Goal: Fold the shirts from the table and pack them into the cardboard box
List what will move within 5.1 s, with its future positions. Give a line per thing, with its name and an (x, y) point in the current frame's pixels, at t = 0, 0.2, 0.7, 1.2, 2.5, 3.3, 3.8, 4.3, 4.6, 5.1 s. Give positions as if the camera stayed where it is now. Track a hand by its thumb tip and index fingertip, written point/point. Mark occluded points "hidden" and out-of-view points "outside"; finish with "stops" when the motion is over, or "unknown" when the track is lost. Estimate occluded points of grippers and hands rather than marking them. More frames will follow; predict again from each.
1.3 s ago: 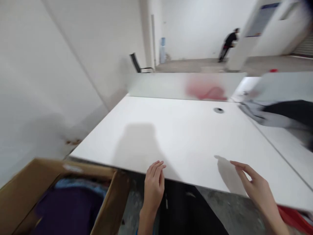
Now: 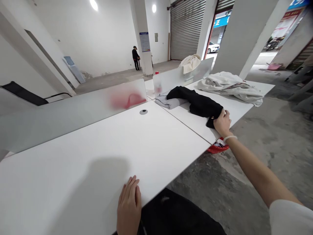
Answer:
black garment: (200, 103) (197, 103) (191, 103) (196, 113) stops
light gray button-up shirt: (169, 102) (169, 102) (169, 102) (169, 102) (138, 82) (125, 161) (162, 150) (162, 158) stops
left hand: (138, 190)/(139, 180) (138, 190)/(139, 180) (138, 190)/(139, 181) (136, 189)/(137, 182) (135, 189)/(136, 182) (134, 191)/(137, 188) (135, 191)/(136, 180) (136, 190)/(137, 180) (140, 188)/(138, 192) (137, 190)/(139, 190)
right hand: (216, 118)/(223, 110) (195, 119)/(193, 111) (190, 117)/(189, 111) (175, 117)/(171, 112) (158, 67)/(160, 73) (162, 124)/(159, 125) (190, 135)/(189, 128) (167, 146)/(162, 140) stops

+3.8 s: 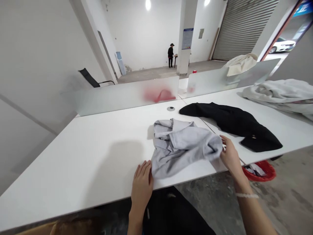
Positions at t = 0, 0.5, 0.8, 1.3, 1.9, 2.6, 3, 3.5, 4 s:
light gray button-up shirt: (182, 148) (180, 155) (181, 155) (181, 154) (181, 154) (168, 147) (161, 154) (168, 149) (164, 146)
left hand: (151, 172)/(153, 164) (152, 172)/(154, 165) (156, 172)/(153, 174) (152, 173)/(153, 173) (152, 173)/(153, 171) (106, 176)/(108, 178) (139, 176)/(136, 169) (135, 167)/(136, 164) (132, 149)/(132, 146)
right hand: (218, 143)/(219, 136) (188, 146)/(184, 139) (189, 146)/(186, 140) (189, 147)/(186, 141) (189, 147)/(186, 141) (229, 135)/(228, 134) (175, 145)/(163, 138) (208, 114)/(208, 105) (188, 156)/(187, 152)

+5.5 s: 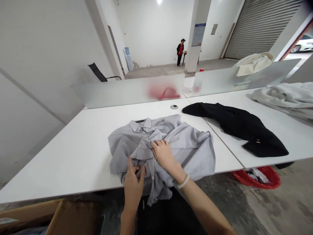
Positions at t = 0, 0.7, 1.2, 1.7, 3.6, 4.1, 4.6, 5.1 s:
light gray button-up shirt: (160, 151) (160, 157) (160, 156) (151, 157) (160, 145) (164, 149) (161, 146) (160, 146)
left hand: (143, 167)/(131, 157) (143, 164)/(137, 158) (95, 172)/(92, 176) (95, 181)/(87, 179) (148, 168)/(148, 156) (124, 156)/(127, 149) (104, 133)/(102, 131) (103, 132)/(101, 130)
right hand: (152, 149)/(151, 147) (186, 126)/(187, 128) (190, 120)/(185, 114) (141, 136)/(136, 132) (155, 109)/(153, 107) stops

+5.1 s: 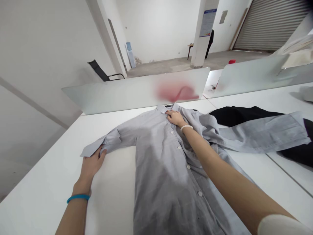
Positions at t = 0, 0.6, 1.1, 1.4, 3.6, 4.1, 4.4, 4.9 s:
left hand: (104, 150)/(102, 146) (104, 150)/(102, 145) (104, 150)/(103, 146) (105, 150)/(102, 146) (59, 170)/(59, 170) (37, 170)/(23, 164) (85, 156)/(83, 160) (95, 152)/(95, 151)

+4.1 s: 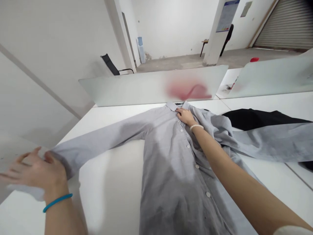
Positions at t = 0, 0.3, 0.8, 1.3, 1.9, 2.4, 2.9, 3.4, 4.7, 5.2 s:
light gray button-up shirt: (188, 166) (188, 166) (188, 165) (188, 167) (196, 176) (200, 180) (218, 202) (201, 185) (202, 183) (200, 183)
left hand: (58, 152)/(46, 146) (97, 144)/(95, 148) (107, 142)/(106, 141) (108, 143)/(107, 139) (111, 169)/(112, 158) outside outside outside outside outside
right hand: (178, 114)/(175, 111) (178, 114)/(175, 111) (178, 114)/(175, 111) (182, 115)/(180, 110) (253, 178)/(245, 169) (250, 181)/(239, 166) outside outside outside outside

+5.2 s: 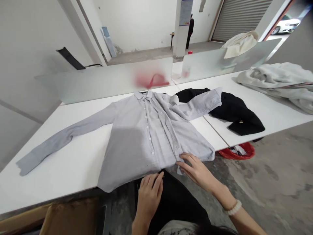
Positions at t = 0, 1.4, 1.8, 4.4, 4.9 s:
left hand: (159, 182)/(163, 174) (154, 178)/(155, 178) (145, 181)/(144, 181) unknown
right hand: (184, 167)/(176, 163) (170, 166)/(167, 171) (156, 173)/(155, 174) (141, 94)/(140, 94) (144, 95)/(144, 95)

